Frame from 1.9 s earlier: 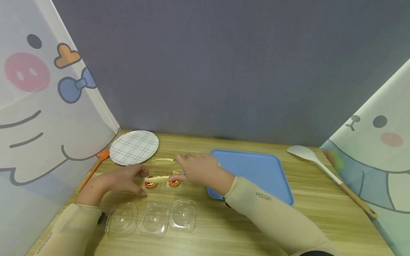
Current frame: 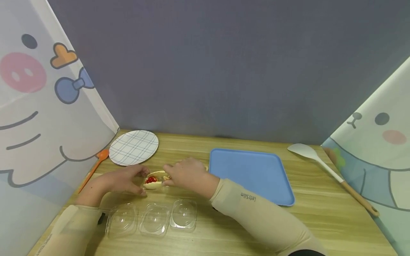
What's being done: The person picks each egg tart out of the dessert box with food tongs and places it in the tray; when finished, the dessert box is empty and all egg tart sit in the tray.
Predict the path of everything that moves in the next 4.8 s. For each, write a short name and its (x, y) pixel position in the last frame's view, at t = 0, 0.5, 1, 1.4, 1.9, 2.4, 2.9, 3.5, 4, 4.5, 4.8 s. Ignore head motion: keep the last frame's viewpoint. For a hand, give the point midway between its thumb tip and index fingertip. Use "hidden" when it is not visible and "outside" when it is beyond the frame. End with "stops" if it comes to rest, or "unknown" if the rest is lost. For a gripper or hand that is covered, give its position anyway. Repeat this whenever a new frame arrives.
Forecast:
pale yellow food tongs: (164, 178) (165, 179) (167, 178) (172, 175) (186, 169) (204, 162) (222, 161) (234, 161) stops
egg tart with red topping: (151, 181) (151, 181) (152, 180) (155, 176) (167, 168) (185, 159) (204, 155) (218, 155) (221, 156) stops
right hand: (166, 183) (166, 183) (169, 183) (174, 180) (190, 175) (208, 170) (226, 168) (239, 168) (241, 167) (238, 167) (237, 166)

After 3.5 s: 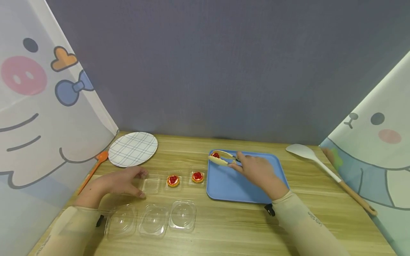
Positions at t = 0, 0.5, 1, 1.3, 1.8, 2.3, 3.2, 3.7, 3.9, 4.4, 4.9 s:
pale yellow food tongs: (232, 161) (235, 161) (234, 162) (234, 163) (235, 162) (234, 161) (216, 163) (201, 172) (196, 175) (191, 178) (189, 177)
left hand: (142, 189) (142, 189) (142, 188) (146, 184) (158, 178) (160, 180) (165, 183) stops
right hand: (237, 168) (239, 167) (237, 167) (236, 166) (237, 167) (237, 167) (219, 171) (205, 179) (199, 181) (195, 184) (190, 182)

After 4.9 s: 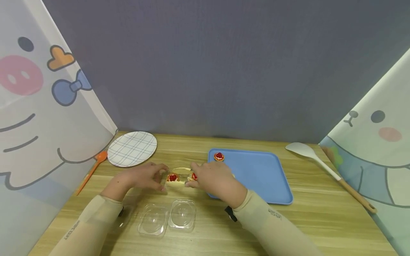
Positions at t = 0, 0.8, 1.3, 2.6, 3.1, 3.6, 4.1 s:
pale yellow food tongs: (188, 176) (187, 178) (187, 178) (192, 175) (196, 173) (212, 163) (229, 155)
egg tart with red topping: (173, 178) (173, 178) (173, 177) (177, 174) (181, 170) (197, 160) (214, 151)
right hand: (189, 182) (189, 183) (188, 184) (194, 181) (199, 178) (216, 171) (235, 165)

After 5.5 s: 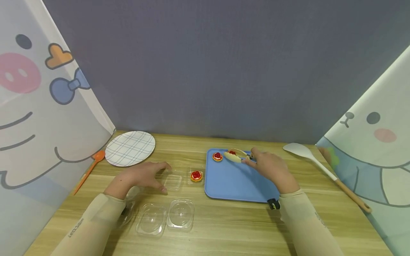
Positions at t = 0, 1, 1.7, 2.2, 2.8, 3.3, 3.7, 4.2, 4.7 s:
pale yellow food tongs: (245, 159) (245, 160) (244, 161) (247, 161) (242, 157) (225, 169) (219, 175) (216, 177) (213, 176)
left hand: (166, 185) (166, 185) (163, 184) (166, 176) (183, 171) (187, 175) (187, 178) stops
right hand: (249, 162) (247, 163) (247, 164) (252, 166) (245, 166) (228, 176) (222, 182) (218, 183) (214, 181)

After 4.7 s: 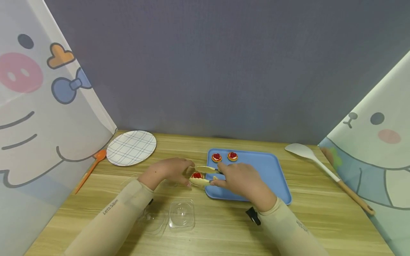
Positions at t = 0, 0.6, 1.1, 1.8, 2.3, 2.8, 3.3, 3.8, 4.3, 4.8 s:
pale yellow food tongs: (214, 176) (211, 177) (210, 178) (210, 177) (212, 176) (222, 171) (232, 167) (238, 170) (240, 169) (241, 168)
egg tart with red topping: (197, 176) (196, 176) (195, 176) (196, 175) (197, 173) (206, 167) (216, 164) (223, 166) (226, 164) (227, 164)
right hand: (215, 181) (212, 183) (212, 184) (212, 183) (213, 181) (225, 177) (236, 176) (242, 176) stops

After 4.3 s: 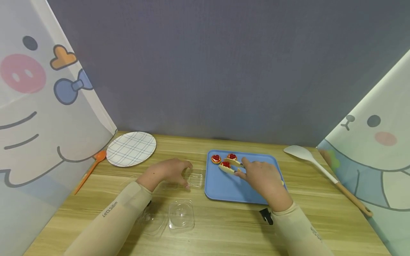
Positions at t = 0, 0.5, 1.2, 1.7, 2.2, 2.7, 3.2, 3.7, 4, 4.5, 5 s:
pale yellow food tongs: (239, 170) (240, 169) (240, 169) (240, 169) (240, 168) (242, 167) (260, 161) (287, 162) (302, 167) (310, 176) (311, 179)
right hand: (242, 175) (243, 175) (244, 175) (242, 172) (242, 172) (248, 174) (265, 168) (294, 168) (310, 173) (321, 177) (320, 181)

